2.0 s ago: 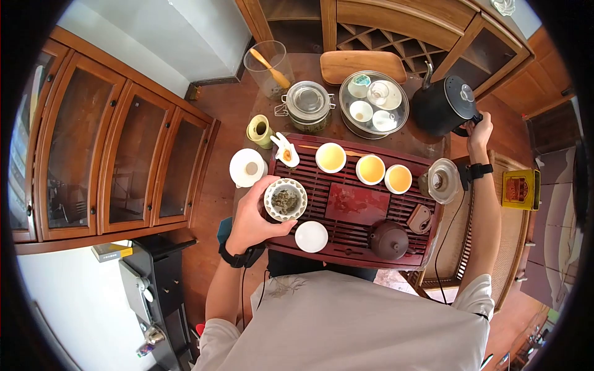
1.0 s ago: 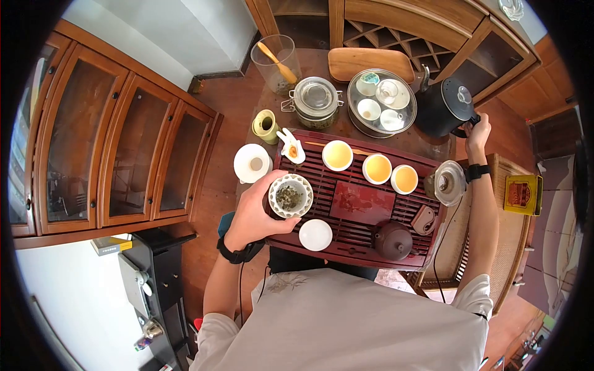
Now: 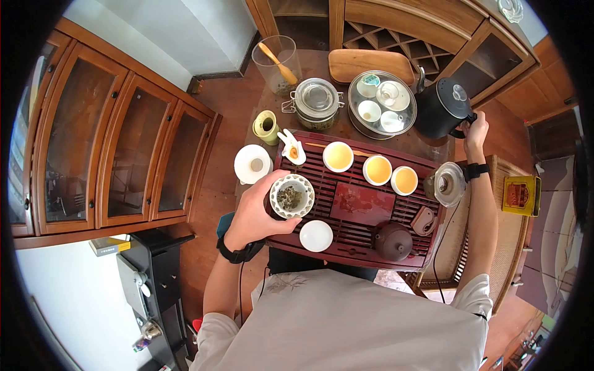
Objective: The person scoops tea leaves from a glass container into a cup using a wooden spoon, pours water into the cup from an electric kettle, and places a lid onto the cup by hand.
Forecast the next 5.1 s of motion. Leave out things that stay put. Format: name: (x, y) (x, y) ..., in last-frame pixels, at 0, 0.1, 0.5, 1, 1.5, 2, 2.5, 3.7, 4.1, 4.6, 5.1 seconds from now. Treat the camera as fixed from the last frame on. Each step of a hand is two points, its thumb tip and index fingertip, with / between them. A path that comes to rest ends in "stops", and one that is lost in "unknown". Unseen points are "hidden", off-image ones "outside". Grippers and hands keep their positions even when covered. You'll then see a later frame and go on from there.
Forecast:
left hand: (298, 218)/(291, 175) (298, 217)/(290, 175) (298, 219)/(291, 175) (299, 219)/(292, 176) (298, 220)/(292, 177) (298, 220)/(292, 177) (297, 219)/(287, 175) (298, 221)/(277, 172) (303, 222)/(284, 176) (274, 243)/(255, 216) (277, 256)/(273, 246)
right hand: (477, 110)/(471, 121) (477, 110)/(471, 121) (477, 110)/(470, 121) (477, 109)/(469, 123) (477, 109)/(469, 122) (477, 109)/(469, 122) (477, 109)/(469, 122) (505, 228)/(507, 217) (482, 246)/(485, 239) (328, 284)/(350, 265) (300, 251)/(322, 221)

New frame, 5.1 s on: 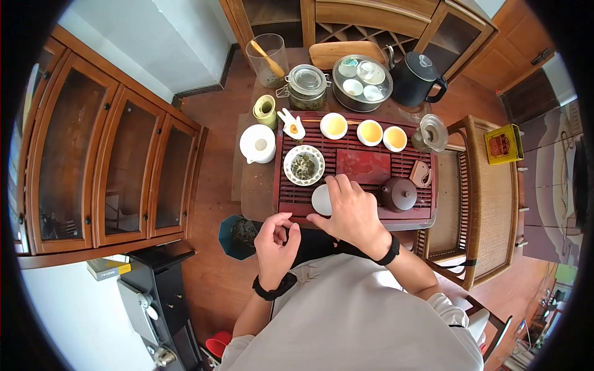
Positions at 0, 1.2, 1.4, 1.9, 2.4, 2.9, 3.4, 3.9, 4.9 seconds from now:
gaiwan lid with red knob and white underside: (322, 199) (305, 173) (303, 163) stops
brown clay teapot: (399, 194) (399, 194) (399, 194) (399, 194) (399, 194) (399, 195) (413, 202) (405, 201) (376, 176)
left hand: (294, 225)/(289, 215) (310, 184)/(306, 172) (306, 169)/(301, 158) (309, 168)/(304, 158) (309, 169)/(304, 158) (316, 179)/(300, 144) (324, 179)/(297, 140) (322, 178)/(297, 141) (314, 205)/(306, 210)
right hand: (315, 216)/(332, 180) (355, 238)/(388, 210) (385, 227)/(413, 208) (393, 216)/(422, 196) (388, 215)/(420, 182) (392, 210)/(418, 181) (407, 214)/(431, 190) (399, 214)/(422, 191) (423, 176)/(439, 176)

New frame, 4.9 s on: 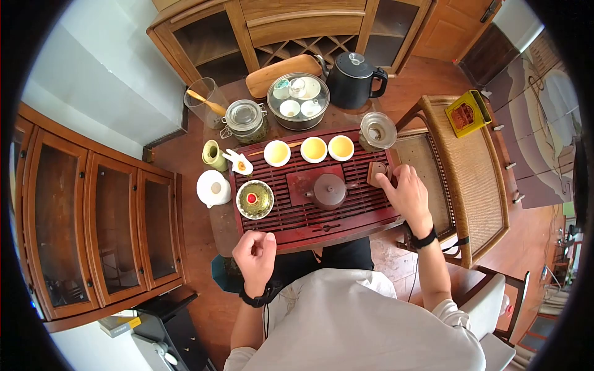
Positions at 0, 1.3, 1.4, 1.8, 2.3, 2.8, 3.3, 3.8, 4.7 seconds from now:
folded brown tea cloth: (378, 174) (366, 173) (366, 173) (371, 181) (382, 190) (390, 195) (396, 188) (387, 174) (388, 172)
right hand: (377, 177)/(396, 172) (365, 167)/(378, 168) (366, 168)/(379, 169) (373, 174)/(384, 176) (384, 185)/(393, 185) (392, 189)/(402, 189) (397, 183)/(407, 184) (389, 167)/(398, 167) (389, 168)/(397, 172)

